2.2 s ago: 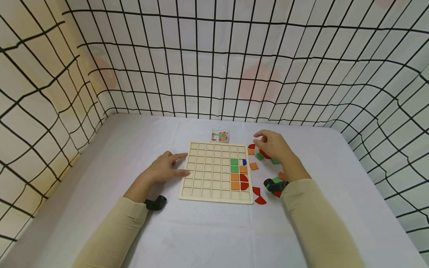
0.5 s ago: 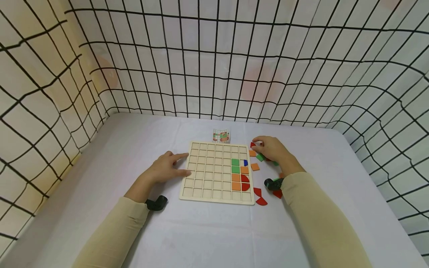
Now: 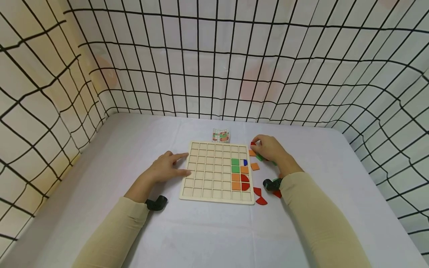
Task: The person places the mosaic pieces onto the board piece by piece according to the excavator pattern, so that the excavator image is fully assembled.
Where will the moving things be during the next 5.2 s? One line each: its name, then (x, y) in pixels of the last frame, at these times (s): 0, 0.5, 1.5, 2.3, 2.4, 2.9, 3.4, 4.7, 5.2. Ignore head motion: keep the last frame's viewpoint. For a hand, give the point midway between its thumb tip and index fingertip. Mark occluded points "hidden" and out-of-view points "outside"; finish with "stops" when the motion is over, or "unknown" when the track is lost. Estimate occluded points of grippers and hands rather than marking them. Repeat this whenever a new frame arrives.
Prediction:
red quarter-circle tile: (253, 144) (242, 148) (234, 154) stops
orange square tile: (252, 153) (252, 153) (252, 153) (252, 153) (252, 152) (253, 152) (245, 152) (227, 154) (227, 155)
right hand: (254, 144) (243, 150) (237, 154) (256, 151) (256, 152) (257, 154) (248, 154) (230, 155) (240, 147)

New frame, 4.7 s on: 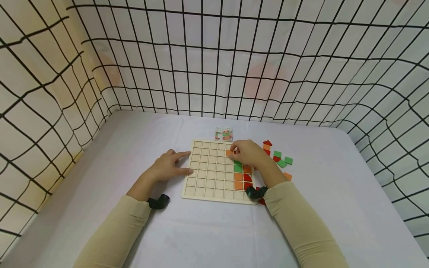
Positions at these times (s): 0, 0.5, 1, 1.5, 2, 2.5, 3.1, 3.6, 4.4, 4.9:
red quarter-circle tile: (267, 143) (267, 143) (267, 143) (269, 142) (267, 144) (266, 144) (262, 144) (242, 152) (232, 159) (231, 160)
right hand: (232, 154) (243, 146) (269, 140) (271, 143) (270, 147) (268, 145) (264, 146) (245, 154) (235, 161) (235, 161)

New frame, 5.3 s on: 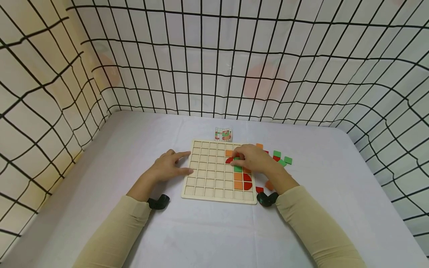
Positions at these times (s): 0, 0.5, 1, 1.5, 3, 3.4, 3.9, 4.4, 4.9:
green square tile: (263, 157) (263, 157) (263, 157) (263, 158) (234, 167) (229, 168) stops
right hand: (235, 162) (246, 150) (263, 156) (268, 160) (241, 169) (236, 170) (238, 165) (261, 147) (263, 148)

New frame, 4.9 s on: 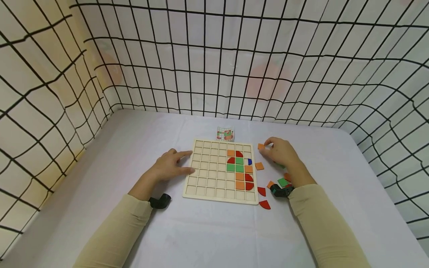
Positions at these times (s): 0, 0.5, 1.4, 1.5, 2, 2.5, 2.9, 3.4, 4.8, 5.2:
orange square tile: (261, 147) (260, 148) (242, 162) (240, 168) (232, 174) stops
orange square tile: (271, 184) (271, 184) (271, 184) (271, 184) (271, 184) (271, 184) (271, 184) (271, 185) (240, 184) (230, 185)
right hand: (265, 148) (265, 149) (246, 166) (244, 170) (237, 178) (235, 178) (248, 169) (270, 183) (244, 187) (234, 188)

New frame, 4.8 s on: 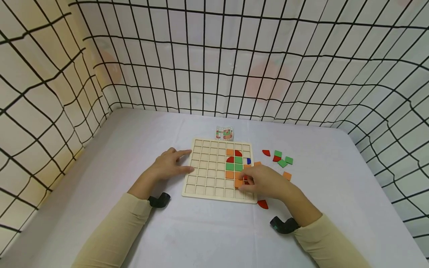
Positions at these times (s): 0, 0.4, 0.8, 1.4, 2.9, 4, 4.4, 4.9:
orange square tile: (239, 183) (230, 184) stops
red quarter-circle tile: (266, 153) (266, 153) (266, 153) (266, 153) (263, 156) (240, 162) (221, 173) (221, 174)
right hand: (243, 186) (233, 187) (233, 186) (236, 182) (267, 157) (244, 166) (226, 174) (225, 175)

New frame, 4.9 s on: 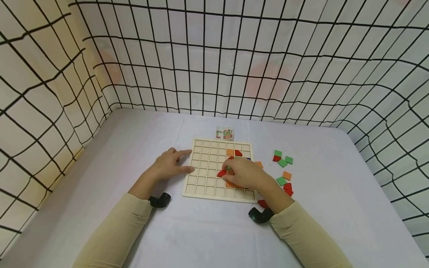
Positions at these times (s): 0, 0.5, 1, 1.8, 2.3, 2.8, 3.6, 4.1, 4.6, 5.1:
red quarter-circle tile: (261, 190) (261, 190) (261, 190) (261, 186) (248, 185) (225, 185) (221, 181) stops
right hand: (225, 175) (234, 173) (257, 183) (266, 189) (252, 189) (230, 189) (224, 185) (226, 183) (260, 157) (281, 154)

